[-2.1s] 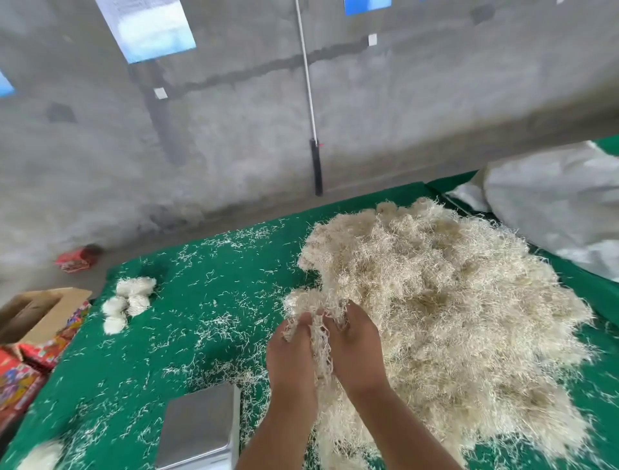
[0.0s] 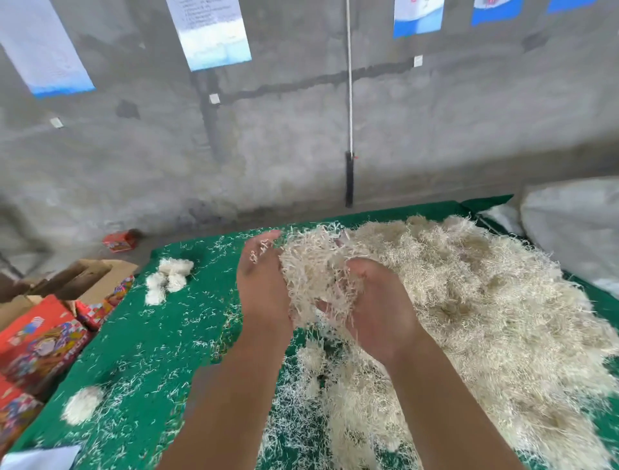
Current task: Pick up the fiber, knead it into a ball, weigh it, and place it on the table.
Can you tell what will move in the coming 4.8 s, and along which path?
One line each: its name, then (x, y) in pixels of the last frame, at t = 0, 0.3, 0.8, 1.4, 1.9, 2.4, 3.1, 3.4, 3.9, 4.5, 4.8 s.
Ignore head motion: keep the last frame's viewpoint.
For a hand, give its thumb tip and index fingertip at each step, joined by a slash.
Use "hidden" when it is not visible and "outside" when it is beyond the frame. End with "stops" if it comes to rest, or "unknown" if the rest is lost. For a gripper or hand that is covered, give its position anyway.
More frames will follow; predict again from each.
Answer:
cream fiber clump: (317, 271) (319, 226) (299, 203) (268, 219) (317, 244) (300, 282) (311, 285) (306, 272) (262, 253) (283, 285) (302, 257)
left hand: (279, 251)/(281, 233) (318, 231)/(319, 201) (280, 167)/(298, 173) (229, 193)/(230, 174) (306, 248)/(312, 215) (266, 285)/(319, 282) (285, 260)/(303, 251) (303, 248)/(310, 236) (237, 204)/(270, 221) (252, 250)/(262, 239) (271, 246)/(274, 235)
right hand: (345, 267)/(327, 273) (314, 210)/(295, 224) unknown

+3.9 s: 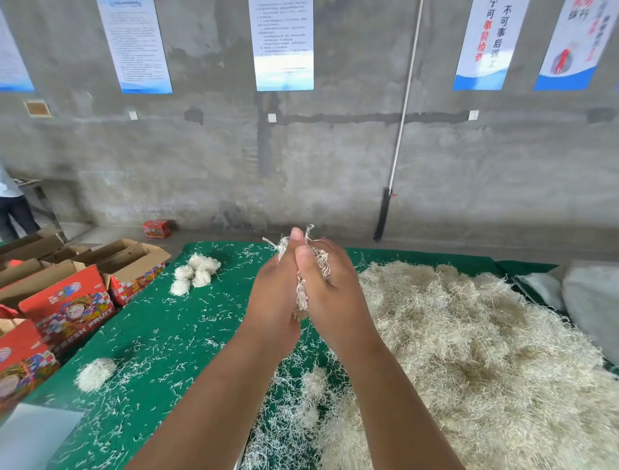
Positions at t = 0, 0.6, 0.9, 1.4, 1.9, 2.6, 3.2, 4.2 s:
cream fiber clump: (304, 273) (315, 307) (338, 285) (314, 278) (265, 339) (221, 380) stops
left hand: (295, 225)/(319, 246) (297, 268)/(307, 260) (319, 269)/(320, 259) (313, 302)/(304, 255) (198, 353)/(194, 334) outside/(126, 457) outside/(131, 463) outside/(130, 464)
right hand: (301, 248)/(296, 242) (306, 305)/(300, 299) (336, 281)/(335, 277) (338, 271)/(335, 262) (248, 347)/(272, 312) (209, 381)/(221, 352) (240, 361)/(246, 354) (206, 396)/(228, 372)

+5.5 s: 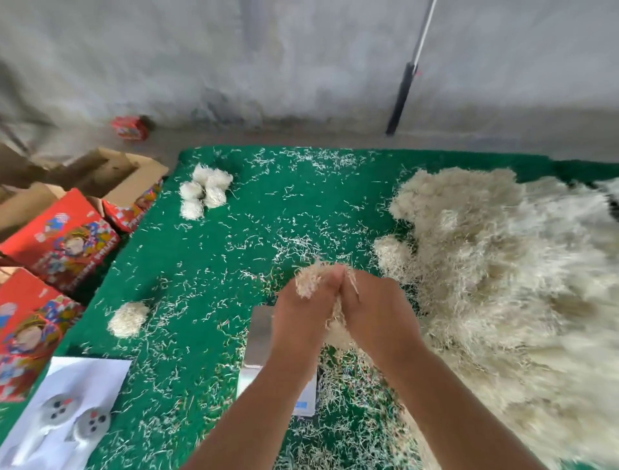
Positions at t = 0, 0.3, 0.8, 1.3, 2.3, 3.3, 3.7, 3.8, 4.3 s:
cream fiber clump: (327, 298) (383, 303) (327, 331) (269, 318) (344, 355) (284, 338) stops
left hand: (339, 268)/(343, 295) (405, 284)/(398, 285) (329, 326)/(333, 325) (274, 308)/(254, 323) (370, 385)/(346, 338) (255, 327)/(247, 325) (211, 371)/(216, 375) (212, 372)/(217, 375) (215, 368)/(221, 371)
right hand: (337, 275)/(347, 303) (411, 272)/(419, 305) (525, 263)/(506, 266) (502, 286)/(509, 304) (355, 340)/(352, 358) (373, 448)/(369, 446) (353, 444)/(350, 441) (347, 438)/(344, 436) (354, 445)/(350, 445)

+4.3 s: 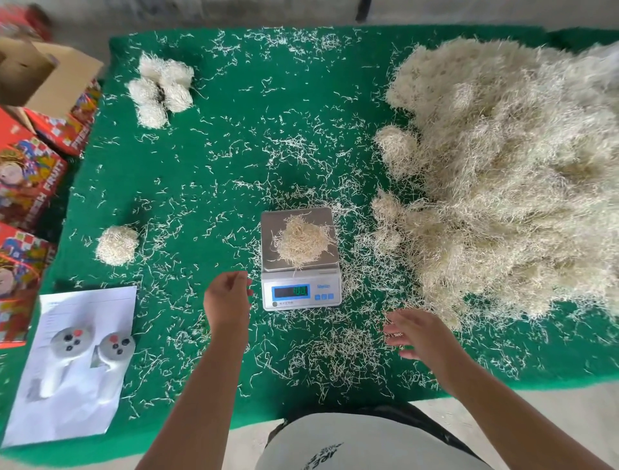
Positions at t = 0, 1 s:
cream fiber clump: (303, 241) (327, 290)
left hand: (240, 275)/(247, 277) (317, 301)/(330, 279)
right hand: (394, 317)/(388, 318) (408, 316)/(400, 320)

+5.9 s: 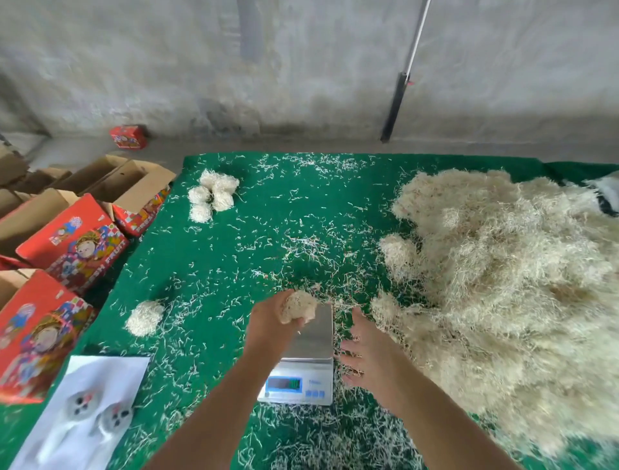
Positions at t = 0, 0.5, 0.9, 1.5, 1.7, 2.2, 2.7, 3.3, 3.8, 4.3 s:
cream fiber clump: (298, 307) (294, 329) (292, 328) (292, 328) (292, 328) (292, 328) hidden hidden (173, 276) (173, 276)
left hand: (304, 325)/(294, 293) (292, 338)/(286, 317) (253, 372)/(258, 357) (277, 450)/(281, 400) (278, 444)/(281, 396) (299, 347)/(281, 309) unknown
right hand: (350, 309)/(345, 327) (368, 420)/(360, 438) (365, 433)/(360, 450) (352, 432)/(348, 446) (359, 435)/(355, 449) (381, 466)/outside unknown

